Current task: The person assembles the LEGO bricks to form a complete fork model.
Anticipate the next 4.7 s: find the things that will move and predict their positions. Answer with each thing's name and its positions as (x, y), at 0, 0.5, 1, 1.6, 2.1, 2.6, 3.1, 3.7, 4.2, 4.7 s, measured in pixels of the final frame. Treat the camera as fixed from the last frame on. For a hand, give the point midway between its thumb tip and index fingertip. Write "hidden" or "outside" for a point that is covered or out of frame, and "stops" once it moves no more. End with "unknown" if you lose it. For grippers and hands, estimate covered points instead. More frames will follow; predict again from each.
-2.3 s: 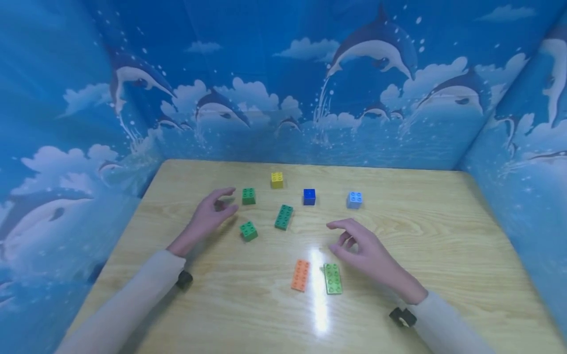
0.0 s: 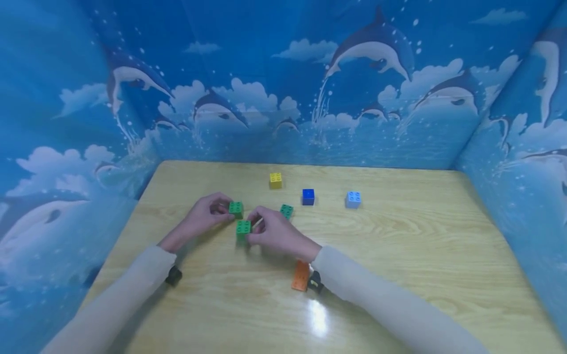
green square brick: (244, 229) (240, 212) (235, 208) stops
left hand: (231, 210) (230, 215) (232, 216) (232, 216) (233, 214) (231, 216) (225, 217) (224, 231) (257, 254) (295, 275)
right hand: (245, 231) (240, 212) (236, 207) (231, 205) (230, 205) (229, 206) (238, 204) (282, 218) (326, 241) (332, 268)

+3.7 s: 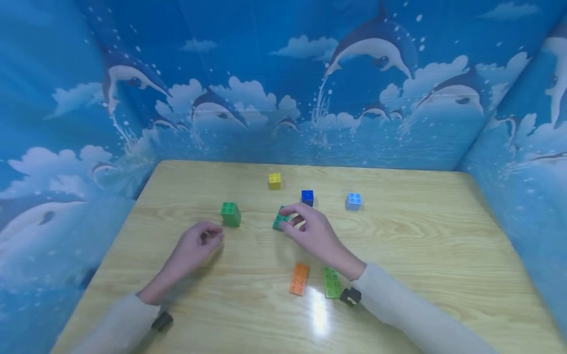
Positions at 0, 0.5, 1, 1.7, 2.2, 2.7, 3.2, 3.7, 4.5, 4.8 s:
orange flat plate: (299, 279) (299, 279) (299, 279) (297, 275) (297, 270) (299, 267) stops
light green flat plate: (332, 283) (332, 283) (332, 283) (332, 276) (335, 271) (332, 267) stops
left hand: (221, 233) (254, 256) (293, 278) (295, 279) (292, 273) (290, 270) stops
right hand: (280, 220) (325, 244) (331, 272) (333, 281) (339, 274) (335, 268) (334, 268) (333, 269) (332, 268) (336, 262)

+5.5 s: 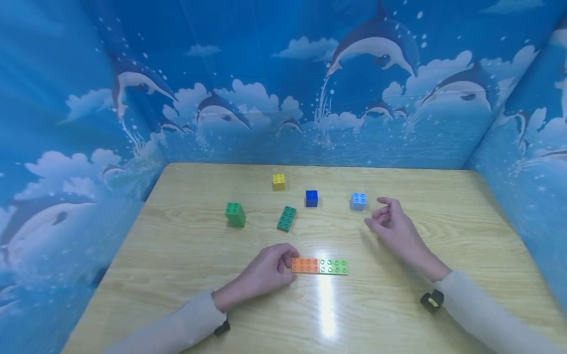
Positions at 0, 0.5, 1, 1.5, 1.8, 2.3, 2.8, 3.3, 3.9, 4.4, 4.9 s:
light blue square brick: (358, 202) (358, 202) (357, 201) (357, 210) (357, 218) (356, 228) (351, 247) (345, 260) (344, 263) stops
right hand: (372, 208) (363, 198) (359, 201) (360, 209) (359, 216) (359, 225) (353, 248) (347, 262) (347, 266) stops

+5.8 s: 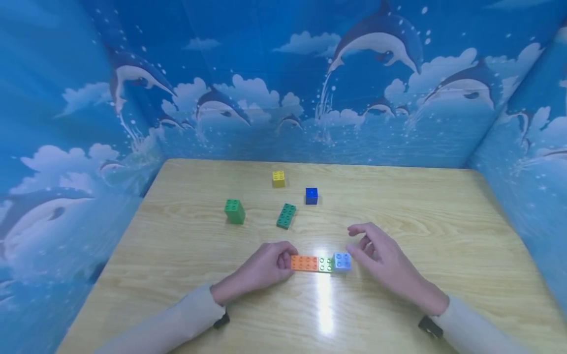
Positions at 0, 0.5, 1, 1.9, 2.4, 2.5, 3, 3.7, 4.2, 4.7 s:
dark blue square brick: (311, 196) (311, 196) (311, 196) (312, 199) (316, 210) (317, 211) (320, 218) (322, 235) (321, 250) (321, 258)
right hand: (348, 238) (339, 210) (318, 193) (312, 198) (317, 208) (318, 209) (321, 214) (323, 233) (322, 251) (321, 261)

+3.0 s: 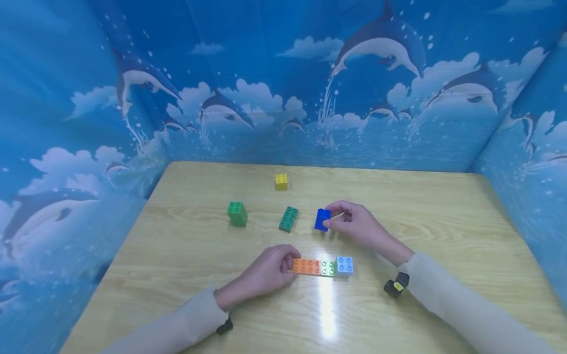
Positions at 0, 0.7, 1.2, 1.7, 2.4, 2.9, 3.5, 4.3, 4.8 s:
dark blue square brick: (322, 220) (324, 238) (324, 253) (324, 261) stops
left hand: (297, 269) (298, 269) (298, 269) (297, 268) (298, 271) (297, 258) (280, 198) (281, 177) (281, 181)
right hand: (324, 217) (326, 236) (324, 254) (323, 264) (324, 270) stops

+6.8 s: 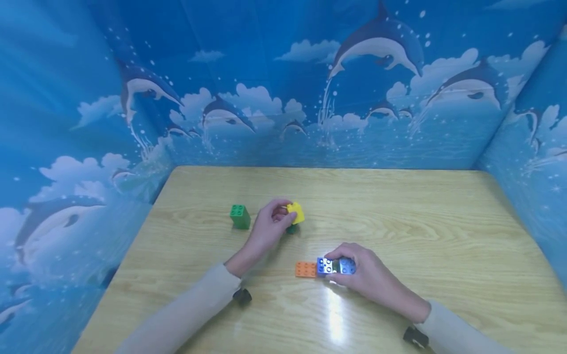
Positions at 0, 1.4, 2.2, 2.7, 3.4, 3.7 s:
yellow square brick: (296, 213) (300, 263) stops
left hand: (294, 209) (302, 262) (303, 266) (306, 266) (306, 267) (294, 244)

